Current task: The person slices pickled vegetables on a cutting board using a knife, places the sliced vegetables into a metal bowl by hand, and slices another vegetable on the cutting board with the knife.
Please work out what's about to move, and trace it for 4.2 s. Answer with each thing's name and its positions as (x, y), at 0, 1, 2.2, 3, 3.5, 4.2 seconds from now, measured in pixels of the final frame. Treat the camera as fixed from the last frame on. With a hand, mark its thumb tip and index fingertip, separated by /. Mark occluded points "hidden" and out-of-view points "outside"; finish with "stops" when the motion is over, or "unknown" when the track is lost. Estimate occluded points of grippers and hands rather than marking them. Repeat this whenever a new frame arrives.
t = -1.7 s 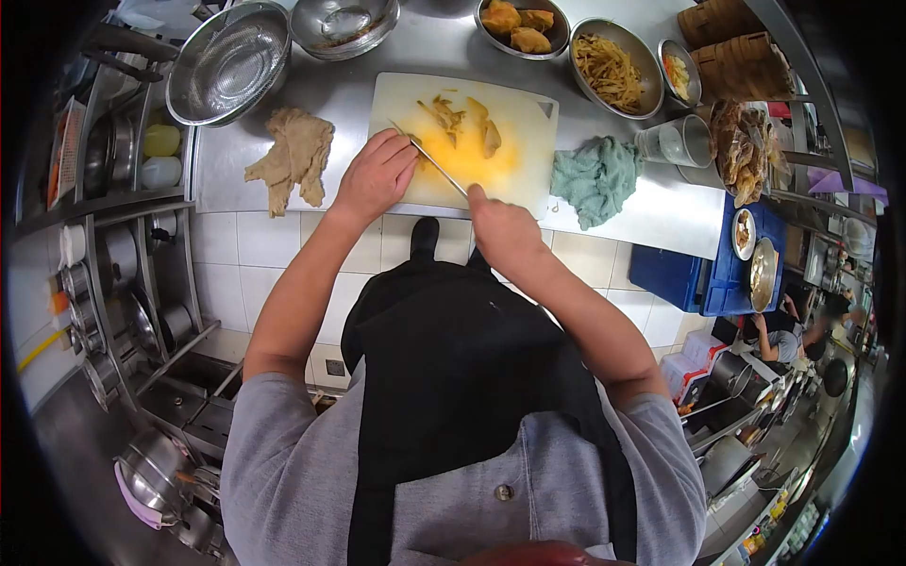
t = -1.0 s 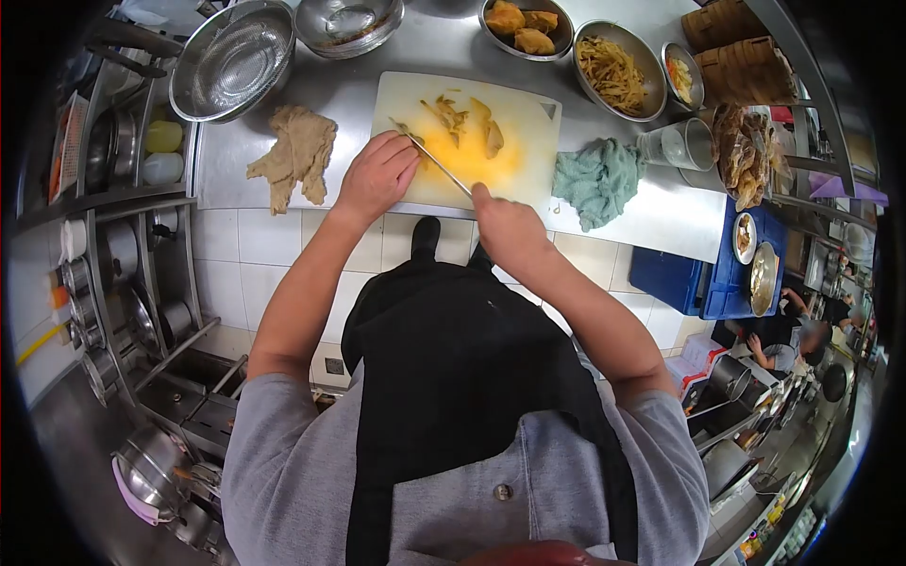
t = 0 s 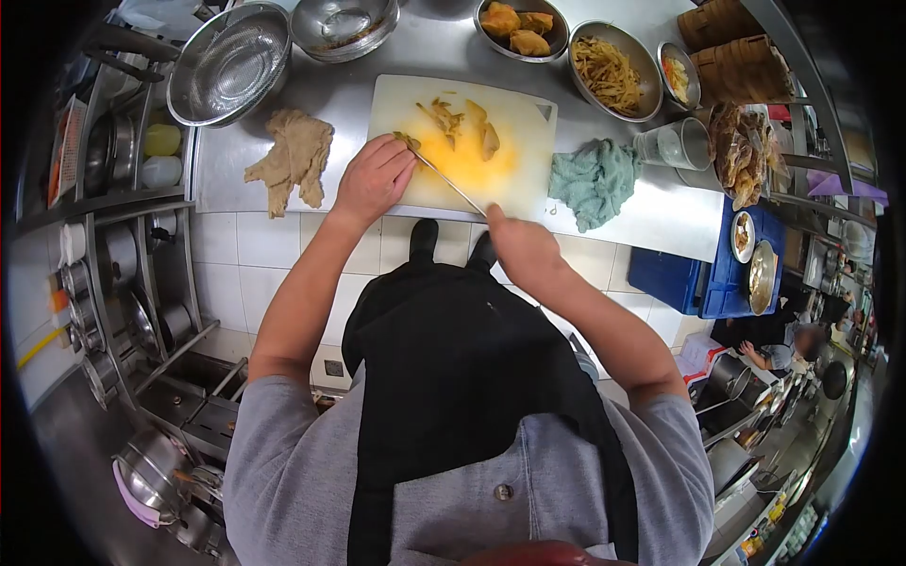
black-handled chef's knife: (470, 201) (481, 210) (440, 178) (495, 220) (492, 213) (489, 211)
bunch of pickled vegetable strips: (409, 143) (393, 142) (397, 148) (482, 151) (546, 158) (546, 158)
flat slices of pickled vegetable: (484, 132) (484, 132) (484, 132) (490, 142) (463, 109) (476, 121)
left hand: (410, 164)/(412, 153) (406, 163)/(407, 156) (404, 167)/(405, 161) (485, 137)/(495, 135) (463, 106)/(467, 96) (473, 115)/(480, 108)
right hand: (504, 238)/(500, 223) (522, 253)/(517, 240) (486, 220)/(481, 205) (522, 253)/(520, 237) stops

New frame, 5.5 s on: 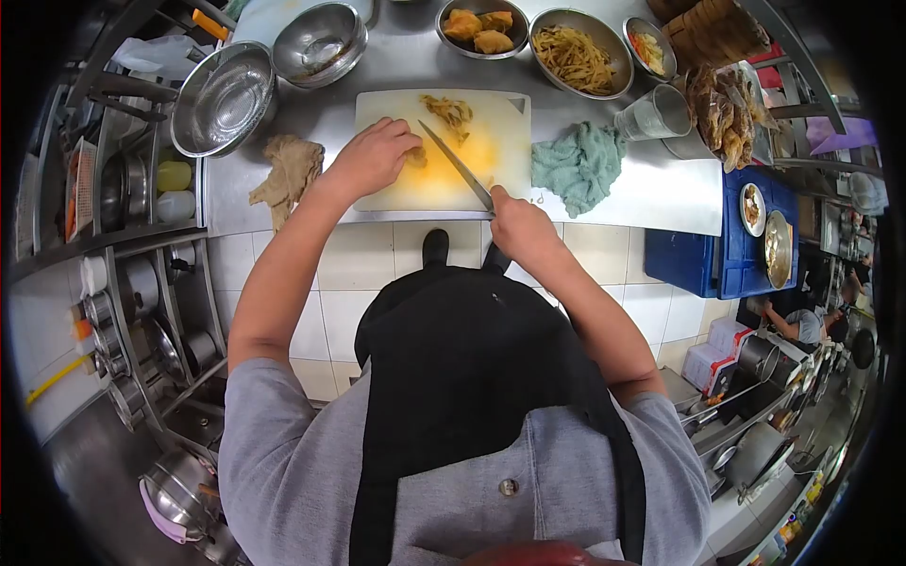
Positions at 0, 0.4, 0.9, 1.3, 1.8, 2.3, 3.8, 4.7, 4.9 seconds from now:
black-handled chef's knife: (476, 185) (469, 192) (467, 191) (460, 189) (462, 182) (468, 185) (465, 189) (466, 196) (457, 186)

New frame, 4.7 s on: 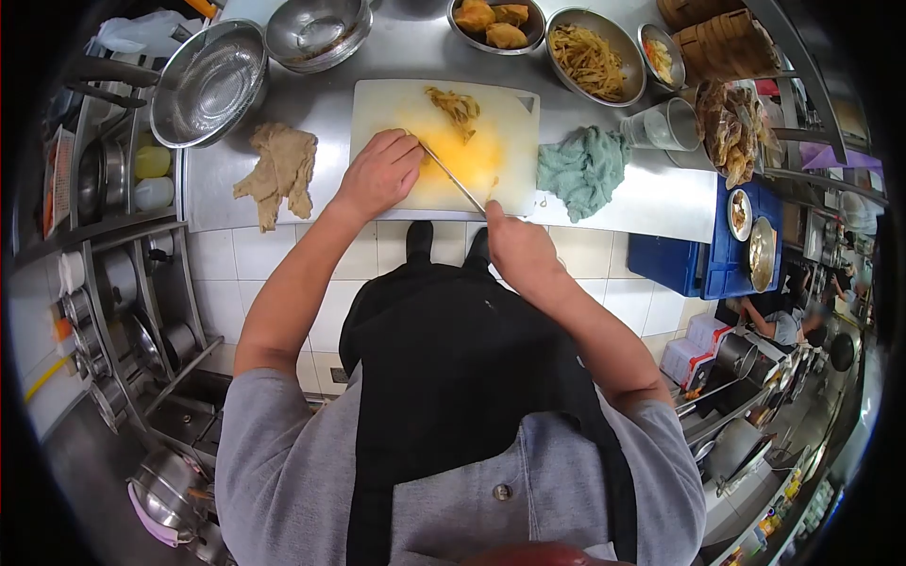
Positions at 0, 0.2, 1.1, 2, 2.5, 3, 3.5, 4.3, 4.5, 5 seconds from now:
black-handled chef's knife: (470, 197) (460, 186) (487, 218) (489, 214) (447, 174) (470, 198) (482, 210) (480, 208) (465, 199) (455, 197)
left hand: (414, 165)/(420, 154) (415, 165)/(420, 153) (414, 164)/(417, 157) (413, 160)/(415, 154) (411, 161)/(413, 156) (408, 164)/(411, 158) (405, 166)/(406, 150) (386, 156)/(392, 144) (390, 167)/(395, 154) (396, 172)/(401, 160)
right hand: (502, 235)/(499, 221) (496, 228)/(492, 215) (525, 260)/(522, 246) (525, 257)/(523, 243) (487, 212)/(483, 199) (507, 232)/(505, 221) (518, 244)/(516, 230) (511, 245)/(513, 230) (498, 236)/(501, 222) (488, 235)/(491, 223)

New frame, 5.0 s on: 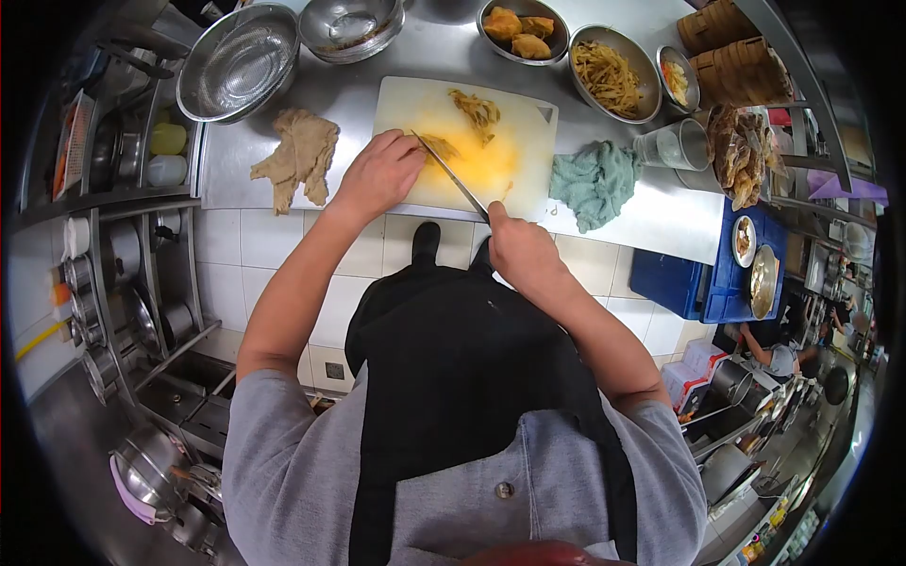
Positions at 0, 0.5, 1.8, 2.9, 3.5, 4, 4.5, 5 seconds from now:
black-handled chef's knife: (470, 197) (459, 190) (446, 177) (493, 224) (491, 231) (448, 182) (504, 228) (536, 209)
bunch of pickled vegetable strips: (477, 110) (477, 110) (477, 110) (477, 110) (477, 110) (477, 110) (477, 110) (478, 136)
flat slices of pickled vegetable: (433, 147) (433, 147) (433, 146) (432, 145) (431, 146) (432, 145) (434, 148) (473, 141)
left hand: (415, 168)/(421, 157) (418, 169)/(423, 158) (420, 163)/(421, 157) (415, 163)/(416, 161) (414, 164)/(416, 160) (414, 165)/(415, 162) (416, 164)/(418, 154) (450, 131)/(480, 116)
right hand: (499, 237)/(503, 225) (493, 231)/(493, 220) (478, 218)/(476, 206) (531, 267)/(530, 254) (524, 268)/(522, 255) (487, 220)/(487, 208) (542, 270)/(542, 258) (569, 248)/(569, 236)

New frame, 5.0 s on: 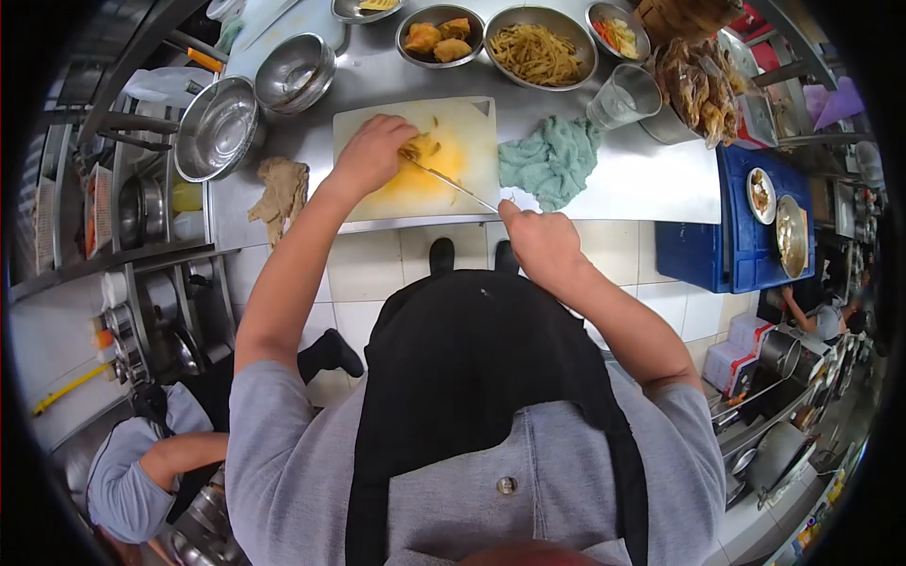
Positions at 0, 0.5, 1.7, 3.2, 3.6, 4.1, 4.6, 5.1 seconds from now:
black-handled chef's knife: (478, 200) (484, 187) (453, 191) (518, 200) (516, 214) (510, 205) (513, 202) (511, 197)
bunch of pickled vegetable strips: (418, 146) (411, 148) (390, 140) (536, 53) stops
flat slices of pickled vegetable: (411, 151) (410, 154) (392, 142) hidden hidden hidden hidden hidden
left hand: (387, 148)/(411, 128) (390, 179)/(399, 148) (406, 151)/(388, 135) (390, 150)/(393, 141) (437, 196)/(423, 180) (419, 158)/(419, 160) (525, 30)/(519, 23) (518, 24)/(505, 20)
right hand: (521, 231)/(517, 218) (531, 214)/(526, 195) (470, 213)/(458, 202) (544, 234)/(533, 224) (541, 248)/(531, 237) (530, 232)/(520, 222) (529, 229)/(517, 217) (532, 225)/(520, 214)

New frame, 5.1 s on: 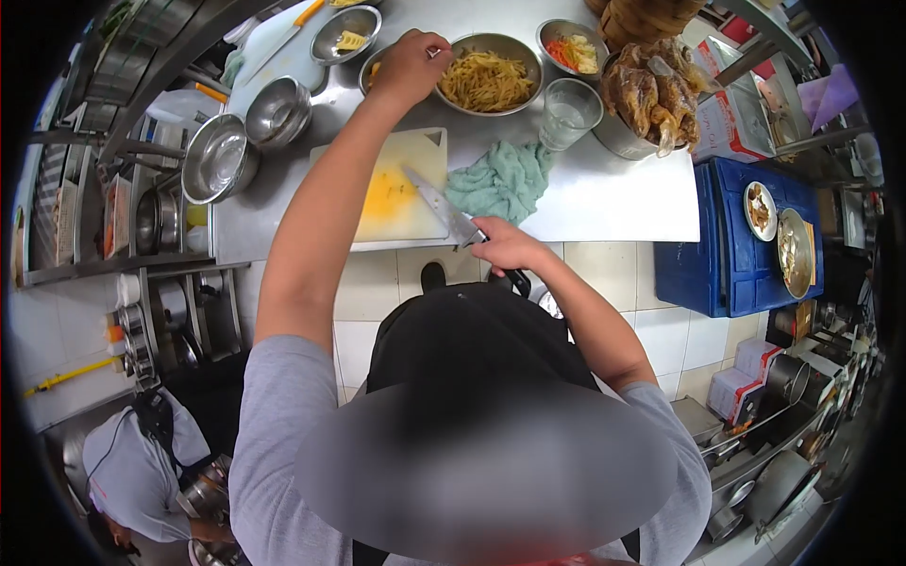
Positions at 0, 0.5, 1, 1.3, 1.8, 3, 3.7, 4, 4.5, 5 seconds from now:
black-handled chef's knife: (456, 222) (467, 206) (468, 207) (468, 204) (468, 203) (432, 213) (398, 204) (415, 175) (498, 168) (456, 200)
chunk of pickled vegetable: (375, 71) (375, 71) (375, 71) (386, 74) (353, 95) (358, 183) stops
left hand: (446, 57)/(438, 54) (400, 185)/(399, 183) (433, 63)/(432, 58) (378, 86)/(387, 67) (355, 99)/(360, 83) (357, 196)/(339, 179) (356, 195)/(346, 180) (373, 194)/(390, 158) (459, 74)/(491, 41) (407, 59)/(408, 52)
right hand: (474, 248)/(467, 239) (483, 234)/(474, 225) (483, 234)/(476, 226) (483, 232)/(477, 226) (481, 234)/(474, 224) (446, 239)/(450, 221) (415, 226)/(416, 213) (414, 199)/(413, 190) (491, 201)/(490, 187) (462, 227)/(469, 205)

